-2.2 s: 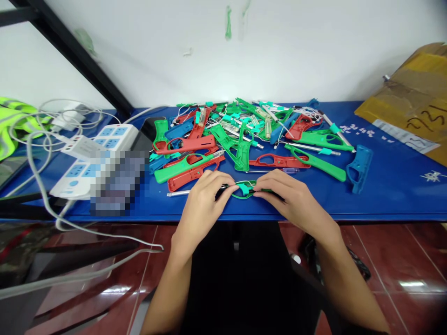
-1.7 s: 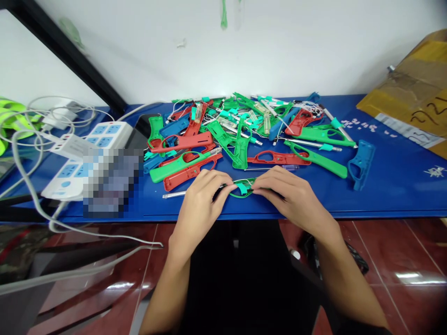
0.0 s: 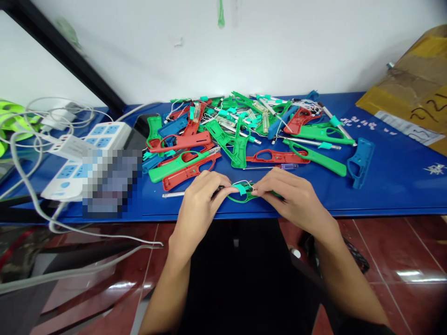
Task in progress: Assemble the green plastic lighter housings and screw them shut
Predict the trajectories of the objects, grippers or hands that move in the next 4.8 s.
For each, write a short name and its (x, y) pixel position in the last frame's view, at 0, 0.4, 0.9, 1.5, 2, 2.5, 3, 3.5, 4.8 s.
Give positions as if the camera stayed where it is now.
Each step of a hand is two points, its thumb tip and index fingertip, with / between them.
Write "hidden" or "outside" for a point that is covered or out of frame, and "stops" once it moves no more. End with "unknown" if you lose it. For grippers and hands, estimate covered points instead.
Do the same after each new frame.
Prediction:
left hand: (237, 189)/(234, 191) (236, 189)/(239, 189) (237, 191)/(240, 191) (237, 189)/(239, 191) (238, 189)/(238, 191) (237, 187)/(237, 189) (228, 189)/(242, 185) (229, 188)/(239, 189) (246, 181)/(236, 186)
right hand: (257, 191)/(255, 199) (260, 192)/(255, 199) (261, 193)/(257, 199) (260, 191)/(258, 196) (259, 192)/(250, 183) (258, 192)/(252, 192) (264, 192)/(239, 185) (264, 191)/(238, 184) (258, 188)/(254, 184)

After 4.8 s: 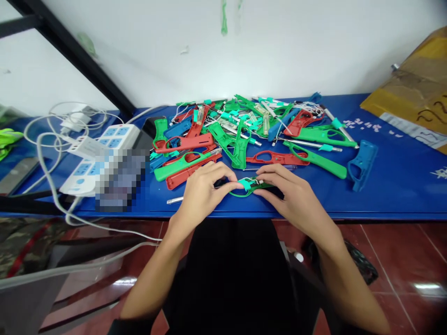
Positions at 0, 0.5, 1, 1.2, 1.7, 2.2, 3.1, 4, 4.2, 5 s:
left hand: (245, 181)/(236, 185) (245, 181)/(236, 185) (248, 183)/(236, 188) (246, 183)/(236, 187) (243, 182)/(238, 183) (238, 186)/(237, 186) (239, 183)/(238, 186) (234, 191)/(240, 183) stops
right hand: (256, 188)/(252, 184) (261, 183)/(255, 186) (260, 188)/(256, 188) (259, 190)/(255, 191) (259, 189)/(254, 191) (259, 193)/(253, 194) (259, 190)/(251, 189) (257, 192)/(244, 188) (255, 194)/(245, 188) (253, 194)/(243, 184)

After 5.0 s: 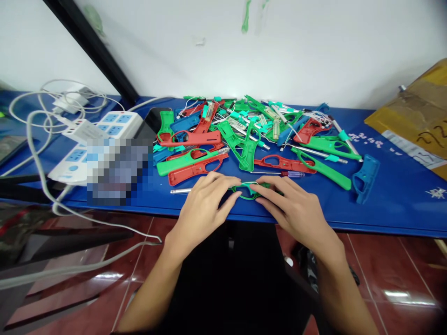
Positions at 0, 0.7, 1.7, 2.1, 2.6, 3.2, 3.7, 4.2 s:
left hand: (240, 193)/(242, 185) (244, 205)/(246, 190) (236, 207)/(243, 188) (242, 198)/(248, 182) (242, 203)/(249, 190) stops
right hand: (259, 198)/(249, 186) (261, 196)/(250, 187) (266, 195)/(249, 188) (270, 196)/(248, 188) (265, 200)/(254, 188) (264, 183)/(260, 192) (262, 182)/(266, 191) (260, 186)/(264, 190)

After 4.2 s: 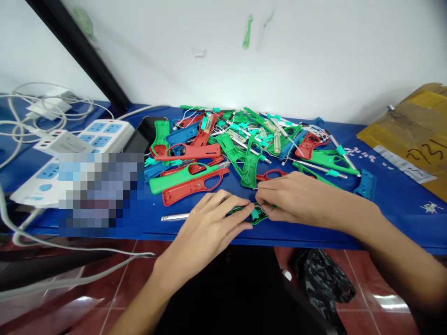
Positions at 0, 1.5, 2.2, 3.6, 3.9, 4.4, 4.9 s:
left hand: (250, 226)/(255, 208) (251, 229)/(258, 207) (248, 214)/(254, 211) (253, 214)/(247, 209) (253, 213)/(250, 209) (255, 215)/(248, 209) (252, 222)/(248, 216)
right hand: (263, 204)/(269, 210) (277, 222)/(270, 215) (278, 222)/(265, 218) (267, 204)/(259, 201) (266, 203)/(259, 202) (261, 200)/(259, 199) (262, 200)/(261, 200)

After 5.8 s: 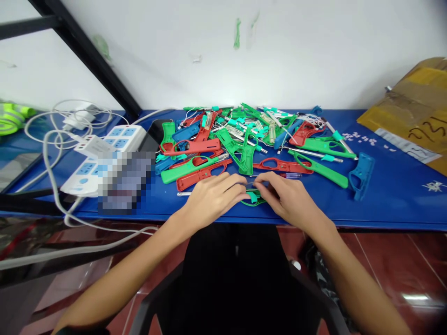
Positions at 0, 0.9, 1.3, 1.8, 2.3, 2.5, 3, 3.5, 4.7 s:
left hand: (249, 196)/(244, 191) (248, 191)/(247, 189) (251, 189)/(246, 190) (242, 196)/(248, 188) (246, 193)/(248, 191) (250, 190)/(249, 190) (257, 187)/(249, 191) stops
right hand: (257, 186)/(255, 186) (263, 199)/(264, 196) (265, 199)/(253, 195) (262, 201)/(253, 197) (261, 202)/(251, 191) (261, 201)/(254, 191) (262, 201)/(257, 194) (267, 196)/(258, 194) (265, 196)/(260, 196)

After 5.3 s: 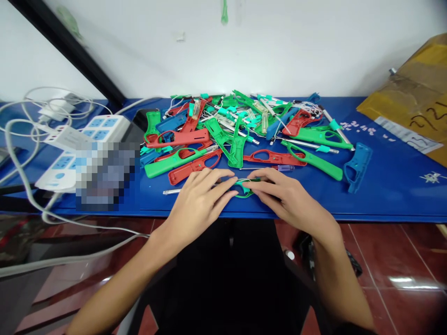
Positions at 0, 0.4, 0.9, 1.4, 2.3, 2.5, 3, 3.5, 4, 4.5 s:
left hand: (235, 192)/(239, 183) (233, 198)/(235, 186) (234, 198)/(237, 185) (234, 198)/(238, 187) (235, 197)/(233, 190) (236, 197)/(233, 191) (234, 196)/(236, 186) (235, 195)/(236, 182) (241, 204)/(235, 183) (234, 194)/(230, 182)
right hand: (256, 193)/(236, 189) (254, 194)/(236, 190) (253, 196)/(235, 191) (252, 195)/(236, 182) (252, 195)/(242, 191) (251, 193)/(243, 189) (252, 193)/(242, 187) (252, 191)/(246, 188) (246, 199)/(241, 189) (274, 183)/(268, 168)

